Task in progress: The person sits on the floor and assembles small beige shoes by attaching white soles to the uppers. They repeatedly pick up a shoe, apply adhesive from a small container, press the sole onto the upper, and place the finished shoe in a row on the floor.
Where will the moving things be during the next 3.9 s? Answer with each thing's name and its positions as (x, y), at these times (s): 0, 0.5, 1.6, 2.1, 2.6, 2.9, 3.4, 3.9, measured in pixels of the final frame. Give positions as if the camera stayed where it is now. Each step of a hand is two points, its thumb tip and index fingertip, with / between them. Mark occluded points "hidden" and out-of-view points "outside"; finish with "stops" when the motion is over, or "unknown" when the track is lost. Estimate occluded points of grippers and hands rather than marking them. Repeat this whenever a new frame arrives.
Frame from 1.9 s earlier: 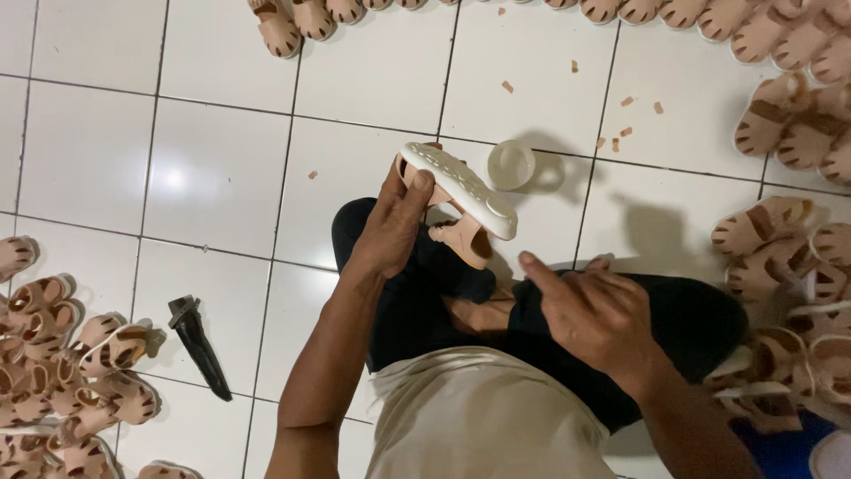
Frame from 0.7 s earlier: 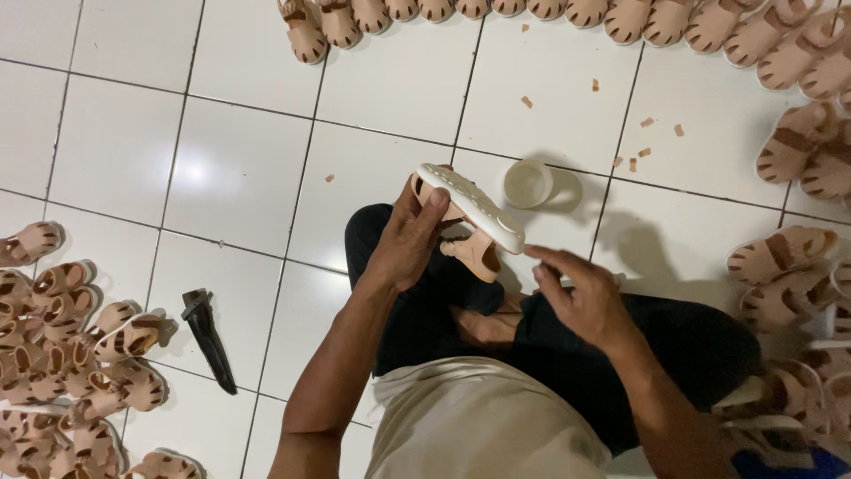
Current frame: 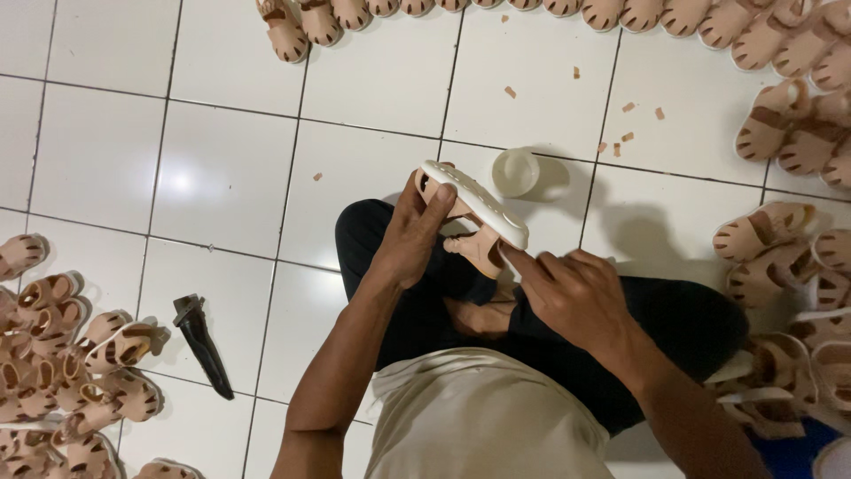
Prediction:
beige sandal with white sole: (469, 216) (487, 221) (564, 218) (708, 147) (714, 119) stops
beige sandal with white sole: (835, 249) (835, 249) (835, 249) (835, 249) (835, 249) (835, 249) (832, 235) (552, 237)
left hand: (445, 186)/(452, 170) (462, 246)/(461, 211) (551, 281)/(531, 217) (476, 283)/(471, 248) (483, 280)/(476, 256) (470, 284)/(465, 262) (514, 280)/(517, 264) (551, 222)/(539, 200)
right hand: (526, 270)/(513, 251) (522, 220)/(551, 171) (546, 229)/(603, 222) (658, 165)/(762, 140) (671, 139)/(767, 114) (791, 160)/outside outside (600, 239)/(671, 193)

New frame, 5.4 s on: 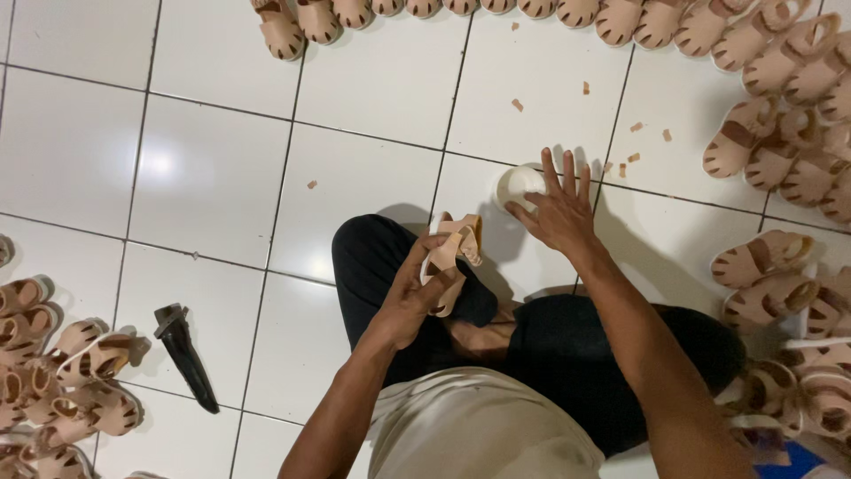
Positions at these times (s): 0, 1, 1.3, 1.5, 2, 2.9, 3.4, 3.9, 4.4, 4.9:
beige sandal with white sole: (452, 259) (471, 272) (470, 273) (469, 273) (471, 271) (481, 275) (465, 238) (422, 220) (419, 204) (422, 199)
left hand: (457, 272)/(453, 245) (474, 292)/(477, 247) (474, 295)/(477, 250) (475, 294)/(478, 250) (471, 294)/(476, 251) (453, 255)/(468, 231) (432, 259)/(430, 213) (401, 218)/(412, 202) (401, 198)/(411, 201) (407, 197)/(411, 194)
right hand: (504, 209)/(524, 197) (525, 250)/(483, 252) (528, 250)/(481, 250) (525, 247)/(478, 253) (514, 259)/(488, 248) (539, 228)/(558, 182) (500, 236)/(507, 197) (493, 211)/(512, 188) (507, 263)/(500, 244) (479, 252)/(455, 225)

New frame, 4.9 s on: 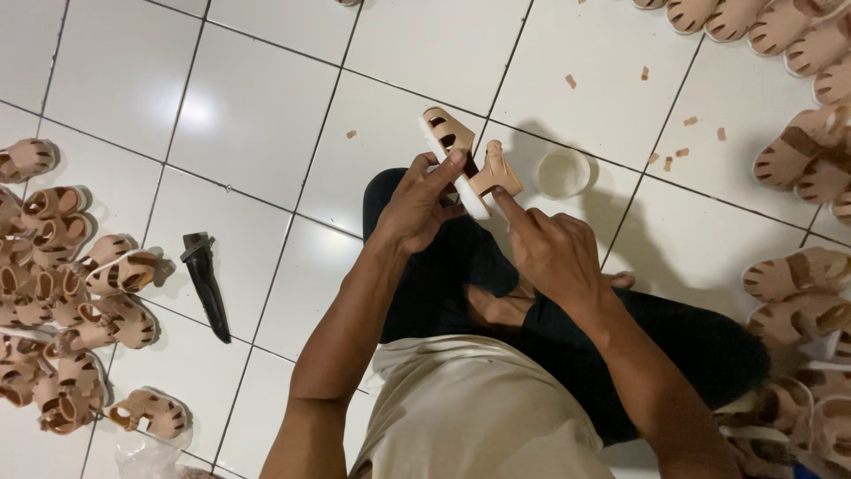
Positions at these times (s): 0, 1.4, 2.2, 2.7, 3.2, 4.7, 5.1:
beige sandal with white sole: (468, 162) (460, 170) (475, 181) (489, 208) (504, 249) (771, 125) (772, 120)
left hand: (457, 154)/(455, 158) (449, 160)/(446, 165) (471, 172)/(457, 173) (496, 217)/(475, 184) (513, 240)/(514, 205) (469, 207)/(470, 211) (464, 208)/(468, 228)
right hand: (518, 223)/(500, 191) (549, 203)/(559, 199) (516, 235)/(505, 208) (544, 214)/(571, 168) (529, 258)/(535, 196) (721, 152)/(818, 124) (805, 262)/outside

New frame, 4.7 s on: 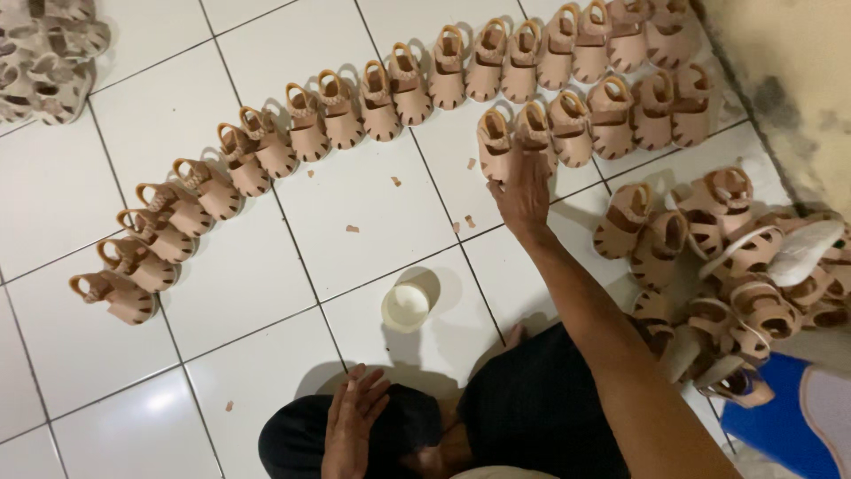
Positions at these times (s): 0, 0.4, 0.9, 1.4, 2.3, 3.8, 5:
beige sandal with white sole: (621, 221) (623, 222) (452, 329) (455, 455) (386, 451) (387, 464) (382, 419)
left hand: (350, 382)/(363, 371) (350, 382)/(370, 391) (482, 375)/(452, 331) (455, 478)/(454, 464) (410, 474)/(400, 426) outside/(394, 433) (322, 426)/(324, 401)
right hand: (488, 181)/(518, 127) (616, 199)/(650, 149) (443, 323)/(432, 250) (419, 324)/(419, 286) (406, 395)/(383, 363) (429, 416)/(395, 431) (418, 367)/(406, 315)

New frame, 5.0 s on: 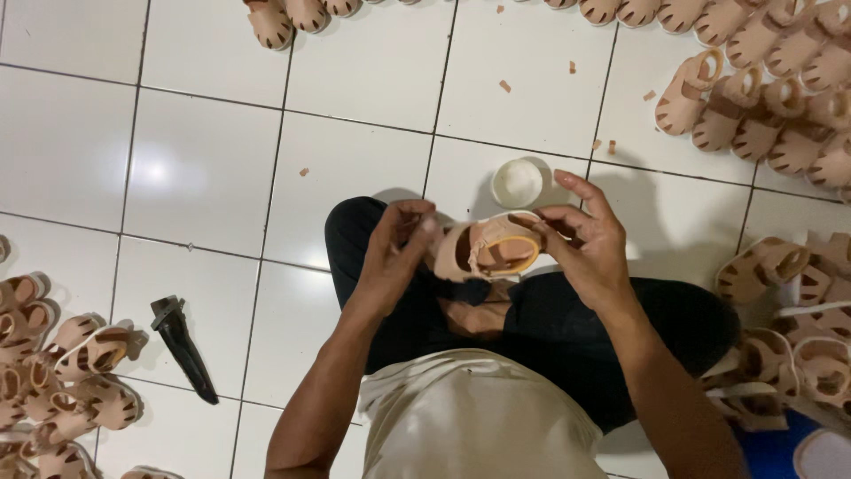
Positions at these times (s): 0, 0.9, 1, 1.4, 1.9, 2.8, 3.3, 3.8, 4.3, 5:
beige sandal with white sole: (487, 247) (420, 191) (420, 188) (424, 190) (433, 200) (418, 194) (410, 192) (434, 197) (435, 199) (513, 234)
left hand: (436, 221)/(434, 208) (384, 153)/(394, 149) (384, 148)/(389, 149) (387, 149)/(404, 152) (401, 165)/(415, 158) (384, 163)/(397, 151) (373, 159)/(399, 152) (408, 167)/(410, 155) (407, 163)/(429, 172) (490, 306)/(502, 269)
right hand: (538, 228)/(555, 179) (497, 209)/(515, 196) (501, 212)/(518, 204) (504, 255)/(492, 231) (481, 249)/(467, 231) (504, 245)/(498, 222) (509, 211)/(514, 204) (485, 243)/(472, 229) (471, 260)/(469, 224) (525, 211)/(532, 159)

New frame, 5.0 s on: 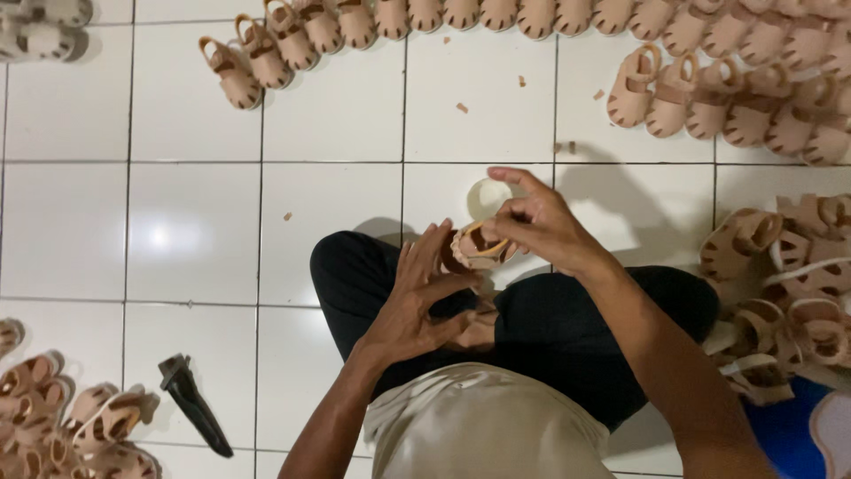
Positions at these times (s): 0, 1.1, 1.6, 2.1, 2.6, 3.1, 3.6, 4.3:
beige sandal with white sole: (634, 87) (569, 92) (597, 71) stops
beige sandal with white sole: (738, 242) (738, 250) (732, 244) (583, 160) (475, 196) (468, 212) (465, 247) (416, 243)
left hand: (471, 318)/(477, 282) (567, 133)/(547, 83) (585, 132)/(565, 85) (502, 191)/(498, 177) (499, 217)/(464, 172) (486, 218)/(457, 176) (478, 253)/(476, 212) (423, 253)/(409, 225)
right hand: (487, 223)/(489, 173) (694, 265)/(772, 234) (733, 250)/(780, 218) (594, 172)/(643, 104) (473, 220)/(523, 151) (486, 211)/(477, 170) (469, 214)/(467, 169) (480, 227)/(497, 212)

